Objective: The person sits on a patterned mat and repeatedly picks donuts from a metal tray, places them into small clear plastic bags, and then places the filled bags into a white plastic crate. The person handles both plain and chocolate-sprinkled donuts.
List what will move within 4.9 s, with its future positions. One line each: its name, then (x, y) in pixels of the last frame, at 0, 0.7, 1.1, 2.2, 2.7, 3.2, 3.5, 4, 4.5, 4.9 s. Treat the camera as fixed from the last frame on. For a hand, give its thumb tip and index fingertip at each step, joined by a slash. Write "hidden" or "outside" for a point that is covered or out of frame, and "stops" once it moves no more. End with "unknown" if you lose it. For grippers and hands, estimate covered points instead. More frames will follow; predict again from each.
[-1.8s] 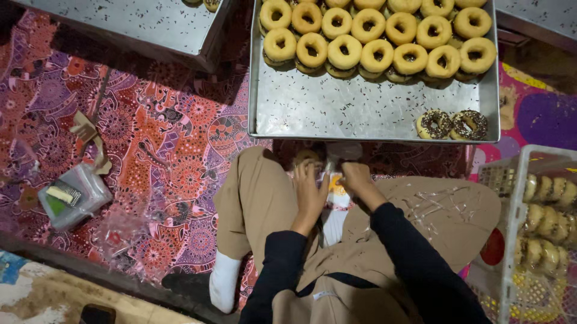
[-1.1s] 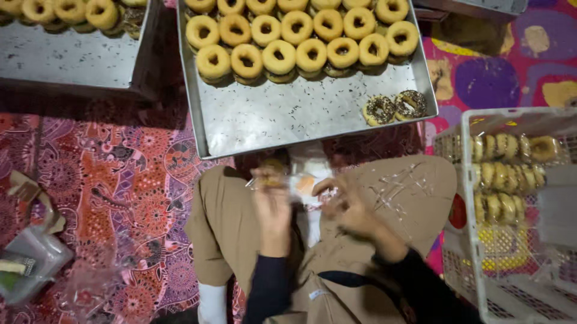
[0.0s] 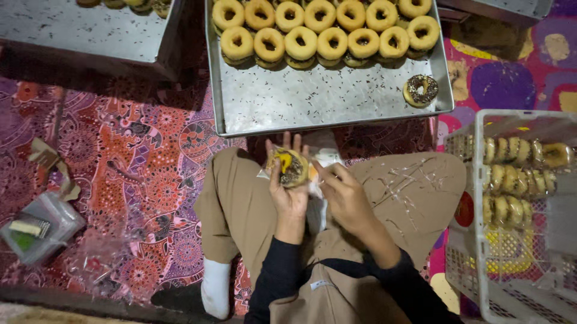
bagged donut: (284, 157) (284, 157) (284, 157) (290, 171) (292, 202) (549, 212) (558, 219) stops
chocolate-sprinkled donut: (291, 168) (338, 214) (280, 222) (292, 170) (300, 217) (565, 217) (568, 224) stops
clear plastic bag with yellow logo: (288, 167) (337, 218) (280, 220) (293, 170) (299, 217) (566, 216) (568, 224) stops
clear plastic bag with yellow logo: hidden (321, 175) (321, 175) (321, 175) (321, 175) (321, 175) (321, 175) (313, 175) (380, 167) (289, 176)
left hand: (279, 163)/(273, 140) (335, 251)/(332, 238) (261, 204)/(264, 207) (288, 163)/(277, 169) (287, 192)/(288, 189) (288, 180)/(287, 179) (292, 196)/(292, 187) (316, 184)/(305, 179) (365, 195)/(368, 180) (260, 163)/(271, 162)
right hand: (316, 192)/(312, 167) (351, 243)/(343, 227) (363, 192)/(358, 175) (286, 168)/(289, 171) (288, 234)/(300, 184) (543, 209)/outside (574, 195)/outside (319, 165)/(320, 155) (397, 166)/(371, 155) (408, 100)/(438, 103)

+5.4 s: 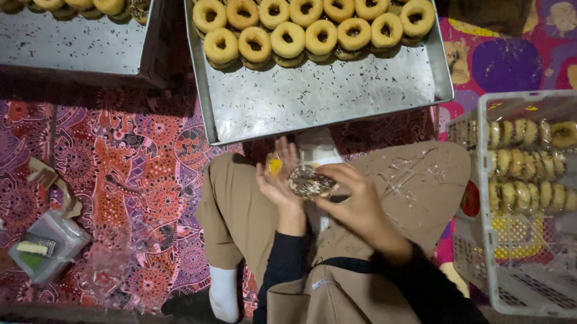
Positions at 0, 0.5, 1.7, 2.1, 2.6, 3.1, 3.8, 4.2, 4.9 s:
chocolate-sprinkled donut: (311, 182) (310, 181) (275, 197) (277, 186) (280, 172) (283, 159) stops
golden donut with sprinkled side: (221, 45) (221, 45) (221, 45) (221, 45) (221, 45) (228, 60) (281, 175) (352, 245) (285, 202)
clear plastic bag with yellow logo: (284, 169) (307, 185) (275, 197) (277, 186) (280, 172) (283, 159) stops
clear plastic bag with yellow logo: hidden hidden (320, 167) (317, 169) (259, 157) (192, 177) (278, 177) (352, 247) (285, 196)
left hand: (258, 163)/(269, 148) (275, 178)/(263, 160) (260, 199)/(255, 206) (292, 152)/(284, 155) (229, 158)/(241, 143) (170, 185)/(180, 176) (274, 175)/(270, 155) (331, 236)/(325, 230) (261, 174)/(261, 178)
right hand: (315, 191)/(316, 162) (311, 205)/(303, 193) (296, 192)/(295, 197) (320, 161)/(322, 158) (274, 198)/(261, 169) (228, 81)/(236, 42) (305, 190)/(302, 173) (358, 224)/(344, 214) (306, 194)/(298, 171)

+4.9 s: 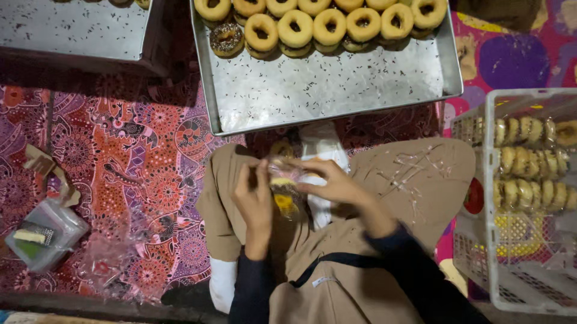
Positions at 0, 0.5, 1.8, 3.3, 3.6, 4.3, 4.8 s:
chocolate-sprinkled donut: (281, 150) hidden hidden hidden hidden hidden (405, 175)
golden donut with sprinkled side: (285, 194) (273, 155) (281, 149) (281, 149) (281, 149) (297, 154) (418, 183)
golden donut with sprinkled side: (261, 31) (261, 31) (264, 26) (334, 210) (299, 211) (296, 159) (404, 195)
clear plastic bag with yellow logo: (281, 150) hidden hidden hidden hidden hidden (405, 175)
clear plastic bag with yellow logo: (285, 189) (273, 155) (281, 149) (281, 149) (281, 149) (297, 154) (418, 183)
clear plastic bag with yellow logo: (317, 163) (316, 163) (199, 135) (345, 205) (301, 201) (296, 160) (408, 193)
left hand: (262, 165)/(261, 170) (262, 164)/(259, 168) (172, 142)/(180, 136) (337, 241)/(337, 218) (279, 180)/(276, 181) (285, 152)/(277, 154) (363, 187)/(369, 163)
right hand: (305, 188)/(299, 165) (315, 159)/(326, 158) (256, 38)/(280, 19) (378, 208)/(373, 194) (336, 190)/(330, 168) (291, 155)/(311, 152) (401, 197)/(414, 172)

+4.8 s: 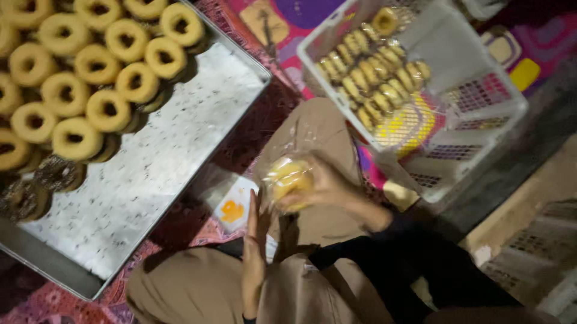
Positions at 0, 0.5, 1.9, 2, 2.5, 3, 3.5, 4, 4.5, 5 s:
golden donut with sprinkled side: (295, 193) (389, 132) hidden hidden hidden (375, 182) stops
golden donut with sprinkled side: (77, 140) (77, 140) (77, 140) (77, 140) (137, 251) (159, 284) (166, 288) (185, 291) (183, 312) (206, 282)
clear plastic bag with yellow logo: (295, 192) (385, 132) hidden hidden hidden hidden hidden hidden hidden hidden
clear plastic bag with yellow logo: (233, 207) (233, 207) (147, 258) (111, 296) (118, 278) (131, 287) (151, 291) (186, 288) (189, 309) (201, 275)
left hand: (245, 233)/(246, 194) (226, 235)/(244, 206) (100, 292)/(102, 272) outside/(68, 320) (84, 307)/(79, 279) (96, 322)/(86, 285) outside/(83, 302) (159, 317)/(150, 291) outside (147, 288)/(153, 287)
right hand: (294, 198)/(290, 165) (394, 124)/(399, 115) (183, 257)/(170, 245) (117, 204)/(89, 190) (145, 267)/(124, 219) (183, 288)/(160, 264) (185, 294)/(166, 270) (196, 319)/(180, 318) outside (218, 240)/(206, 239)

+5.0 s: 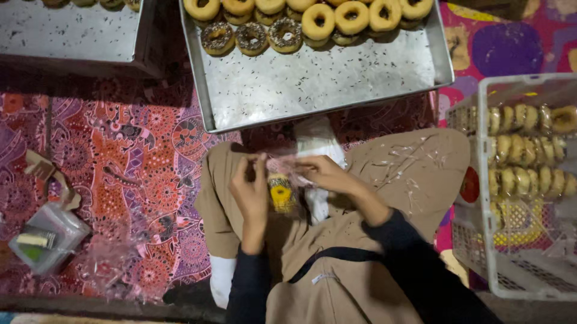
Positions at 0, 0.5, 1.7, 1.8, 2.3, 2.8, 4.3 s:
golden donut with sprinkled side: (282, 193) (277, 154) (283, 142) stops
golden donut with sprinkled side: (318, 21) (318, 21) (317, 21) (313, 24) (289, 158) (262, 164) (267, 195)
clear plastic bag with yellow logo: (282, 186) (277, 155) (283, 142) stops
clear plastic bag with yellow logo: hidden (312, 163) (234, 153) (227, 158) (281, 159) (269, 164) (269, 197)
left hand: (262, 160)/(262, 163) (262, 153)/(257, 158) (197, 149)/(203, 141) (193, 158)/(203, 149) (247, 151)/(254, 137) (277, 164)/(269, 125) (251, 199)/(249, 206)
right hand: (309, 173)/(299, 166) (314, 160)/(322, 153) (310, 48)/(310, 18) (325, 27)/(310, 5) (297, 179)/(306, 150) (325, 169)/(314, 167) (292, 183)/(292, 191)

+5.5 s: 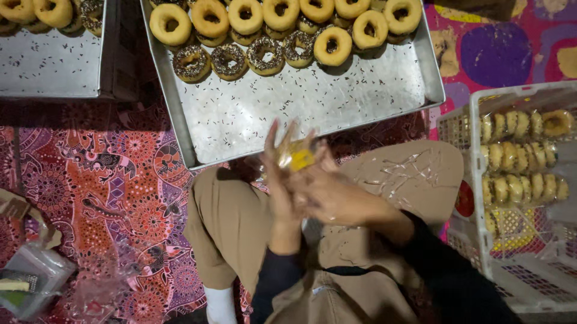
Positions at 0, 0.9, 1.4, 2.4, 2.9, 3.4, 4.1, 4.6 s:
golden donut with sprinkled side: hidden hidden (274, 174) (274, 174) (274, 174) (274, 170) (274, 166) (376, 207)
golden donut with sprinkled side: (333, 46) (274, 181) (347, 312) outside (233, 215) (249, 186) (279, 174) (388, 224)
clear plastic bag with yellow logo: hidden hidden (274, 174) (274, 174) (274, 174) (274, 170) (274, 166) (376, 207)
clear plastic bag with yellow logo: (298, 159) (272, 176) (339, 290) (342, 285) (236, 208) (251, 184) (278, 174) (369, 220)
left hand: (268, 163)/(275, 140) (242, 179)/(245, 143) (309, 268)/(320, 244) (319, 323)/(316, 316) (222, 219)/(221, 219) (233, 185)/(230, 187) (268, 159)/(262, 164) (327, 223)/(369, 206)
right hand: (303, 201)/(292, 167) (304, 196)/(302, 164) (352, 272)/(344, 262) (399, 187)/(394, 182) (276, 199)/(275, 196) (261, 179)/(263, 176) (274, 175)/(289, 169) (367, 229)/(379, 191)

